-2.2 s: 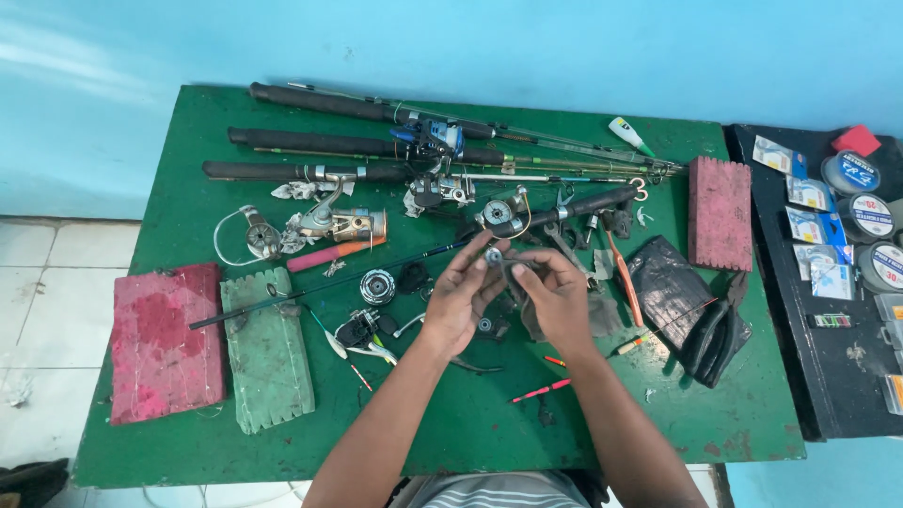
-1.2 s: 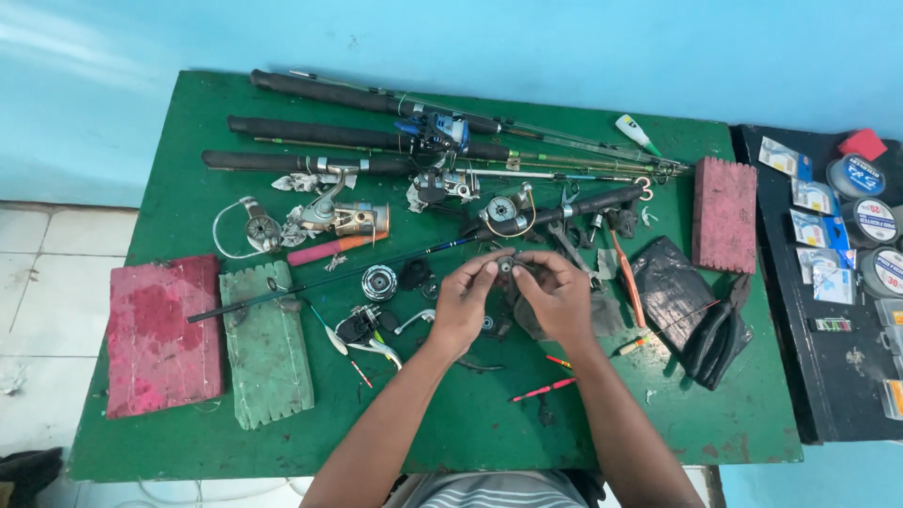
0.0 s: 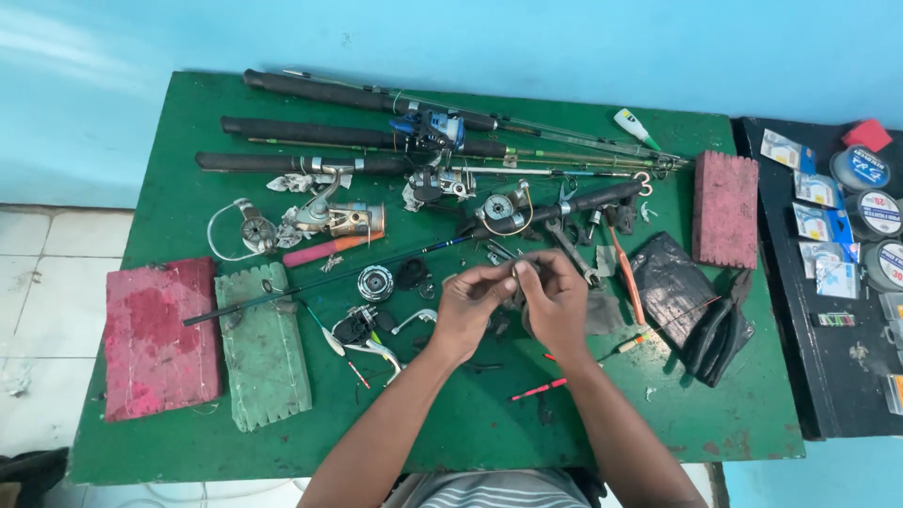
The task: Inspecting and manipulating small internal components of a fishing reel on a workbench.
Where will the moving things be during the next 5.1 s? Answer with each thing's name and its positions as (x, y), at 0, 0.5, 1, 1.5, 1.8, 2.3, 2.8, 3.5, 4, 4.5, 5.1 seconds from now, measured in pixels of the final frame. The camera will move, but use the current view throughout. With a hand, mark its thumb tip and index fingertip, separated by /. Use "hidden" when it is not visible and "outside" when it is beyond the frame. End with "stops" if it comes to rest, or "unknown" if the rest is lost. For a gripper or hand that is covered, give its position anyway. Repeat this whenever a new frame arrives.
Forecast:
grey cleaning rag: (525, 296) (524, 296) (541, 293) (526, 295) (527, 297) (528, 302) (528, 306) (528, 301) (528, 300) (548, 294) (533, 310)
left hand: (516, 283)/(511, 268) (516, 281)/(514, 267) (507, 272)/(511, 255) (509, 276)/(509, 258) (511, 282)/(510, 264) (505, 276)/(505, 261) (502, 273)/(505, 257) (511, 278)/(512, 266) (512, 280)/(514, 264) (499, 270)/(508, 255) (513, 279)/(509, 259)
right hand: (527, 263)/(528, 259) (530, 259)/(529, 262) (550, 250)/(540, 258) (516, 268)/(524, 268) (514, 266)/(520, 270) (516, 269)/(524, 264) (510, 270)/(519, 260) (521, 262)/(531, 267) (524, 262)/(530, 273) (567, 246)/(556, 248) (523, 271)/(530, 265)

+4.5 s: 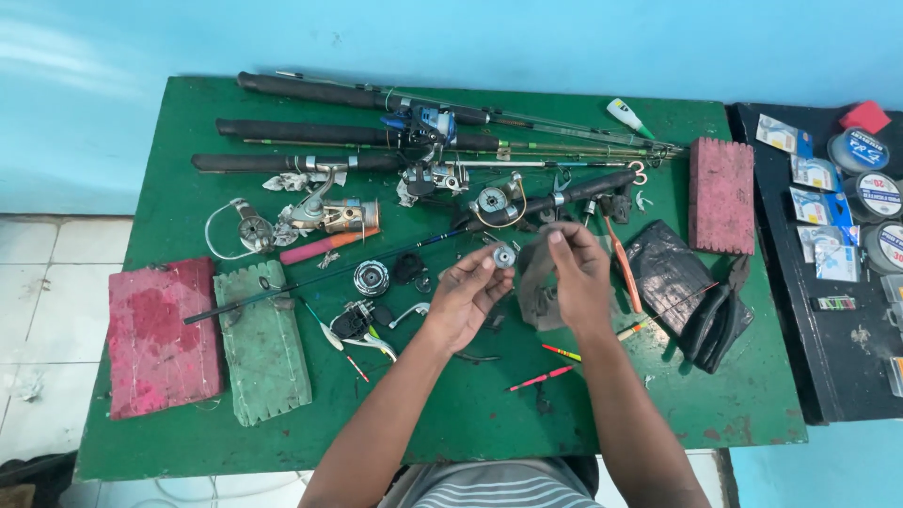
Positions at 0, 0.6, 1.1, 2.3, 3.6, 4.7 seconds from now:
small round metal gear: (502, 257) (507, 261) (502, 270) hidden (394, 302) (394, 302)
grey cleaning rag: (540, 282) (517, 299) (532, 305) (554, 329) (543, 311) (543, 311)
small cream-colored reel block: hidden hidden hidden (442, 282) (494, 268) (439, 240)
left hand: (492, 260)/(501, 245) (506, 268)/(502, 249) (494, 265)/(503, 252) (422, 290)/(426, 282) (486, 267)/(497, 251) (446, 257)/(436, 224)
right hand: (558, 234)/(547, 237) (515, 260)/(521, 254) (546, 240)/(547, 243) (567, 241)/(568, 242) (529, 267)/(524, 262) (552, 250)/(543, 240)

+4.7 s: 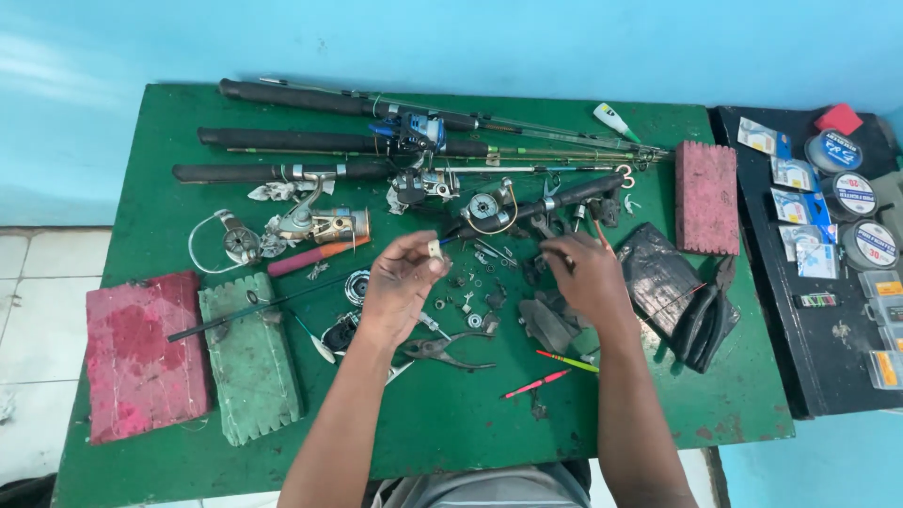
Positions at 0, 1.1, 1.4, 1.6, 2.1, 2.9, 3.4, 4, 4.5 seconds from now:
small cream-colored reel block: (435, 248) (461, 251) (466, 254) (481, 262) (489, 272) stops
tiny metal reel piece: hidden (508, 286) (517, 258) (506, 263) (495, 265) hidden hidden (510, 258) (504, 270)
left hand: (442, 266)/(431, 232) (464, 261)/(462, 240) (468, 265)/(463, 239) (481, 272)/(477, 247) (497, 283)/(494, 267) (496, 287)/(491, 276) (496, 288)/(491, 275) (488, 283)/(481, 254) (493, 279)/(486, 258)
right hand: (547, 254)/(538, 245) (508, 286)/(507, 278) (526, 261)/(531, 246) (514, 265)/(514, 251) (497, 270)/(495, 260) (500, 265)/(496, 260) (495, 270)/(498, 263) (523, 255)/(522, 252) (508, 271)/(509, 262)

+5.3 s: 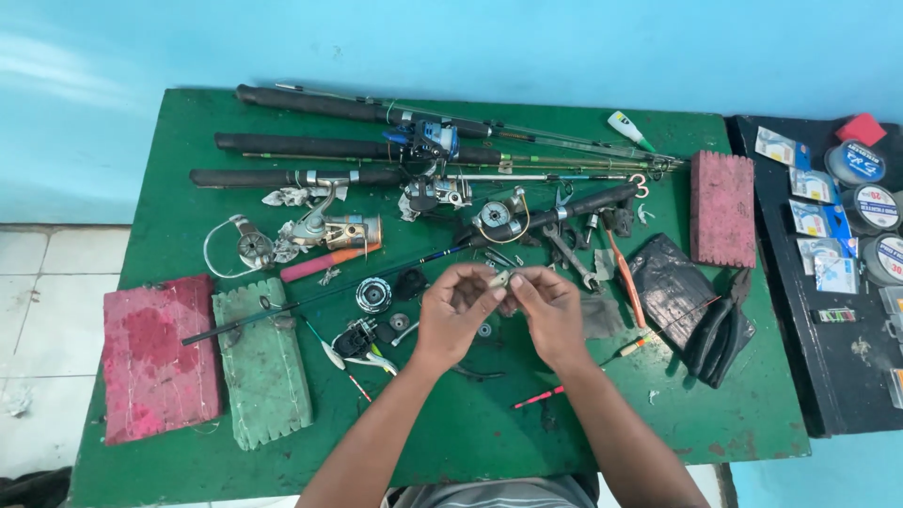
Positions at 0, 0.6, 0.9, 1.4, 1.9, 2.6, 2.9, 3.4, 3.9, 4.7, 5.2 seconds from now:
small cream-colored reel block: (499, 281) (494, 287) (500, 286) (497, 287) (499, 286) (496, 286) (496, 286) (493, 286) (488, 274) (490, 268) (492, 264)
left hand: (507, 289)/(497, 273) (494, 288)/(492, 275) (498, 286)/(499, 278) (501, 283)/(503, 275) (496, 280)/(503, 273) (498, 287)/(501, 278) (493, 286)/(495, 278) (493, 283)/(495, 275) (475, 271)/(479, 262) (486, 280)/(486, 260) (505, 296)/(497, 268)
right hand: (512, 279)/(507, 278) (507, 289)/(510, 280) (508, 291)/(511, 278) (506, 285)/(508, 283) (507, 283)/(509, 277) (501, 286)/(506, 280) (501, 287)/(505, 279) (496, 285)/(501, 277) (522, 276)/(522, 268) (514, 281)/(518, 258) (519, 281)/(526, 261)

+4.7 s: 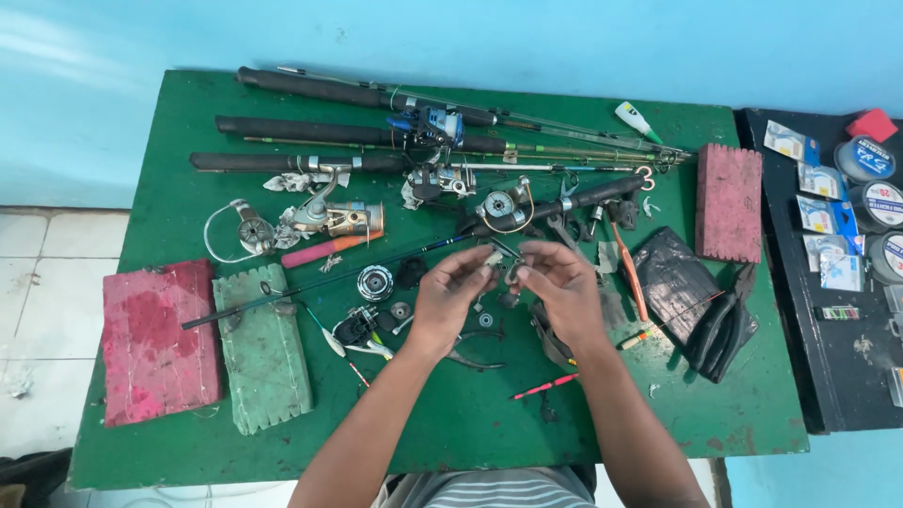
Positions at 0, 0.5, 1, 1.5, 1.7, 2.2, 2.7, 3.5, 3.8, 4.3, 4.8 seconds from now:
small cream-colored reel block: (494, 258) (496, 253) (494, 259) (495, 254) (497, 261) (496, 268) (505, 275) (506, 283) stops
tiny metal reel piece: (515, 265) (515, 268) (510, 268) (525, 283) (522, 285) (513, 272) (516, 270) hidden hidden hidden hidden
left hand: (489, 270)/(490, 250) (509, 286)/(501, 258) (496, 277)/(495, 270) (495, 273)/(500, 260) (500, 278)/(503, 264) (506, 282)/(494, 254) (516, 286)/(508, 265) (504, 282)/(504, 271) stops
right hand: (518, 272)/(522, 248) (523, 271)/(530, 251) (504, 281)/(509, 260) (538, 274)/(533, 290) (535, 280)/(526, 297) (520, 272)/(514, 265) (520, 271)/(514, 262) (514, 283)/(516, 275) (513, 285)/(513, 275) stops

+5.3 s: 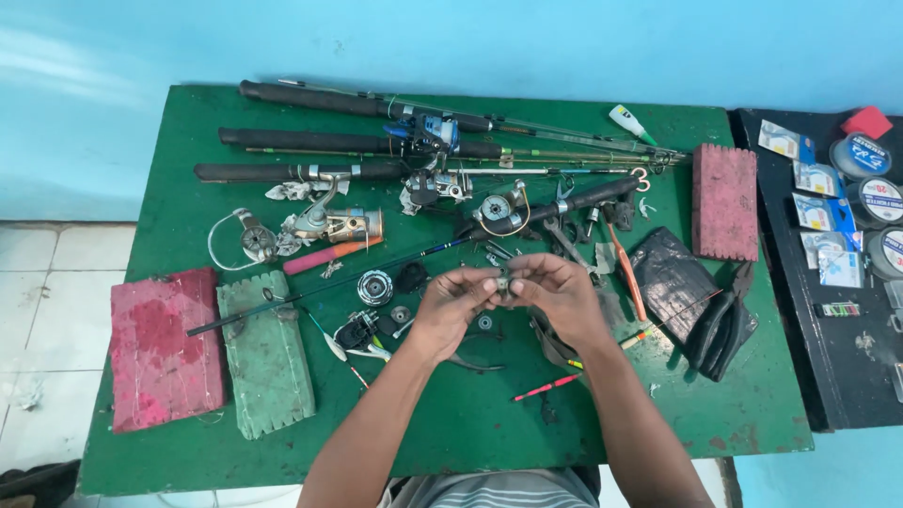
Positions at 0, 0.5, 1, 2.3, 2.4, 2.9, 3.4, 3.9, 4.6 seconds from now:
left hand: (496, 283)/(498, 272) (502, 284)/(503, 275) (503, 286)/(503, 276) (497, 284)/(495, 255) (494, 281)/(491, 254) (500, 286)/(498, 256) (502, 285)/(502, 261) (499, 284)/(499, 261) (485, 274)/(488, 265)
right hand: (508, 284)/(509, 264) (506, 284)/(510, 262) (505, 282)/(511, 262) (505, 279)/(507, 251) (506, 278)/(507, 252) (505, 279)/(509, 252) (503, 277)/(506, 254) (505, 280)/(507, 253) (536, 258)/(533, 258)

